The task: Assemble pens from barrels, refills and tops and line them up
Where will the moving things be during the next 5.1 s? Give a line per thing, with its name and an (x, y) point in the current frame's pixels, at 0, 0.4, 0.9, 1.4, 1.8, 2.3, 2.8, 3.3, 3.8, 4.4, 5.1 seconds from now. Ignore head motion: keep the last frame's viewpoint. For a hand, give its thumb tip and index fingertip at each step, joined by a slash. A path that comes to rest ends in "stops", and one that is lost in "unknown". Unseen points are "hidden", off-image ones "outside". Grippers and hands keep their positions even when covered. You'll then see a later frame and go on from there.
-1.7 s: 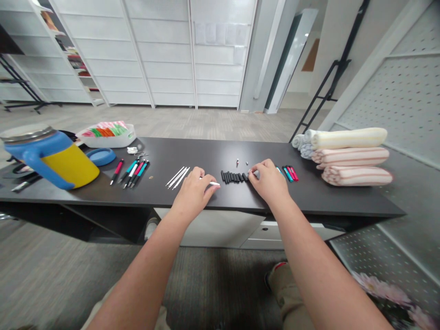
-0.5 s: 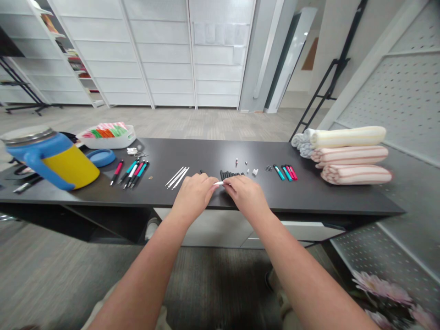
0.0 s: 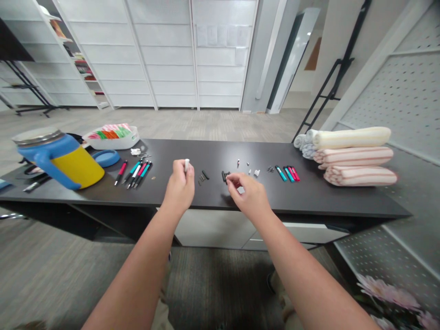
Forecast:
white pen barrel: (186, 166) (164, 176) (166, 175) (209, 182) (196, 175) (215, 185) (201, 171) (192, 180) (198, 179) (214, 186) (220, 183)
white ink refill: (177, 176) (177, 176) (176, 172) (228, 177) (234, 181) (224, 184) (206, 160) (203, 174) (210, 170) (225, 182) (228, 178)
left hand: (190, 168)/(190, 167) (171, 179)/(167, 183) (169, 178)/(165, 183) (213, 185)/(210, 192) (204, 177)/(203, 183) (216, 187)/(215, 192) (204, 174)/(208, 177) (201, 186)/(198, 184) (208, 183)/(206, 180) (222, 191)/(220, 183) (219, 186)/(221, 192)
right hand: (230, 183)/(227, 181) (230, 184)/(226, 184) (229, 184)/(226, 184) (224, 189)/(216, 179) (230, 182)/(224, 182) (239, 172)/(229, 186) (224, 185)/(223, 172) (221, 187)/(220, 185) (222, 182)/(221, 185) (224, 181)/(225, 185) (237, 172)/(233, 172)

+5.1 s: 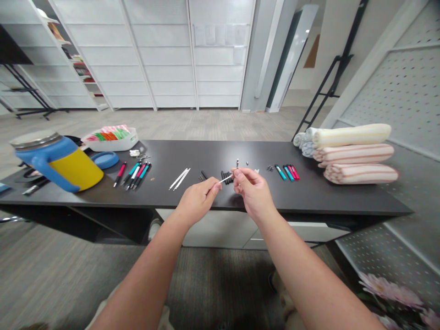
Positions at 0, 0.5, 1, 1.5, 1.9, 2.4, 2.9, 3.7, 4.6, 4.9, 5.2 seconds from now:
white pen barrel: (219, 183) (219, 183) (222, 183) (222, 183) (221, 184) (220, 185) (220, 185) (219, 184) (202, 178) stops
white ink refill: (226, 179) (225, 178) (228, 178) (227, 178) (227, 179) (226, 181) (225, 182) (226, 180) (195, 159) (197, 159) (199, 159)
left hand: (218, 186)/(221, 192) (218, 186)/(219, 193) (220, 185)/(222, 195) (221, 186)/(221, 196) (222, 185)/(222, 196) (223, 187)/(222, 196) (222, 188)/(219, 194) (221, 186)/(220, 194) (201, 169)/(206, 173) stops
right hand: (235, 172)/(232, 172) (233, 174)/(229, 174) (233, 175)/(231, 175) (233, 175)/(233, 175) (236, 173)/(231, 171) (224, 182)/(224, 183) (225, 180)/(226, 185) (223, 183)/(223, 182) (258, 175)/(262, 173) (268, 178)/(270, 170) (270, 174)/(274, 166)

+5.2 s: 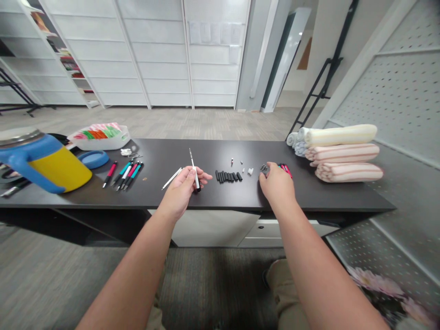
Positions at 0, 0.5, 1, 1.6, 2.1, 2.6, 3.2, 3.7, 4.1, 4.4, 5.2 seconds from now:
white pen barrel: (196, 178) (197, 179) (179, 174) (178, 176) (178, 177) (180, 177) (181, 178) (183, 170) (202, 184) (203, 184) (213, 188)
white ink refill: (192, 159) (194, 159) (176, 153) (175, 157) (176, 157) (178, 157) (179, 157) (186, 158) (209, 183) (210, 183) hidden
black pen grip tip: (197, 174) (197, 174) (197, 174) (197, 174) (197, 174) (197, 174) (199, 180) (203, 179) (230, 180) (228, 182) (221, 188)
left hand: (197, 169)/(201, 174) (197, 170)/(203, 176) (180, 165)/(185, 169) (180, 166)/(183, 172) (181, 167)/(183, 172) (183, 168)/(184, 173) (184, 168)/(185, 173) (187, 170)/(190, 176) (204, 187)/(207, 188) (204, 186)/(206, 187) (213, 191)/(215, 190)
right hand: (263, 174)/(267, 165) (264, 172)/(266, 172) (263, 177)/(265, 177) (199, 194)/(199, 179) (204, 185)/(202, 178) (212, 179)/(205, 173) (209, 182)/(203, 179) (210, 180)/(208, 179) (230, 182)/(229, 179) (228, 184)/(226, 180) (222, 190)/(219, 188)

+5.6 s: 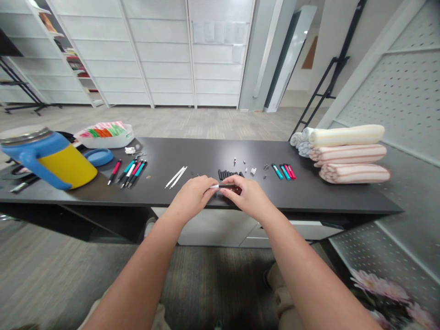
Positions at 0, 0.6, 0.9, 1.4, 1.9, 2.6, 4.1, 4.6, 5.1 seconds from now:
left hand: (216, 189)/(218, 190) (216, 190)/(218, 189) (216, 188)/(218, 187) (217, 190)/(218, 189) (217, 189)/(218, 188) (223, 186)/(226, 188) stops
right hand: (223, 190)/(223, 188) (224, 188)/(223, 193) (225, 191)/(225, 186) (225, 189)/(224, 188) (225, 186)/(226, 185) (227, 177)/(228, 177) (225, 177)/(226, 181) stops

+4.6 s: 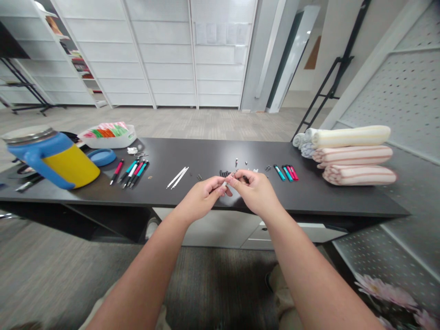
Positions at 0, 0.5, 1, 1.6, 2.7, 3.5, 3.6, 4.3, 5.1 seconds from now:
white pen barrel: (223, 184) (224, 185) (218, 182) (225, 187) (224, 186) (224, 186) (224, 186) (221, 187) (220, 193)
white ink refill: hidden hidden (219, 165) (232, 176) hidden (228, 180) (228, 180) (225, 173) hidden
black pen grip tip: hidden hidden hidden (244, 164) (229, 180) (232, 174) (232, 174) hidden hidden
left hand: (226, 188)/(231, 188) (227, 188)/(230, 190) (221, 180)/(225, 183) (228, 188)/(233, 190) (230, 192)/(227, 192) (229, 189)/(230, 185) (229, 189)/(231, 186) stops
right hand: (226, 178)/(229, 187) (226, 180)/(228, 185) (245, 164)/(239, 169) (252, 158)/(246, 156) (225, 175)/(229, 179) (231, 169)/(231, 172) (233, 167)/(233, 171) unknown

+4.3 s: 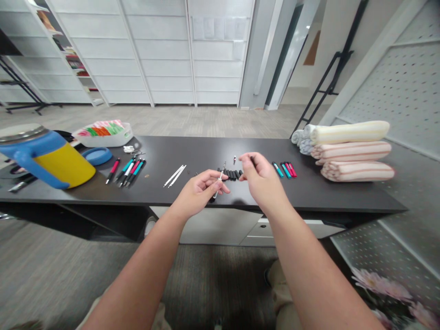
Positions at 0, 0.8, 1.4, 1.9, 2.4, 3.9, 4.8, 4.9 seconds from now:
black pen grip tip: hidden hidden hidden hidden (226, 175) hidden (237, 163) (235, 164)
left hand: (225, 184)/(226, 180) (225, 183)/(225, 186) (225, 183)/(224, 186) (225, 184)/(225, 186) (225, 184)/(223, 185) (219, 176)/(220, 179) (225, 185)/(226, 187) (225, 184)/(226, 187)

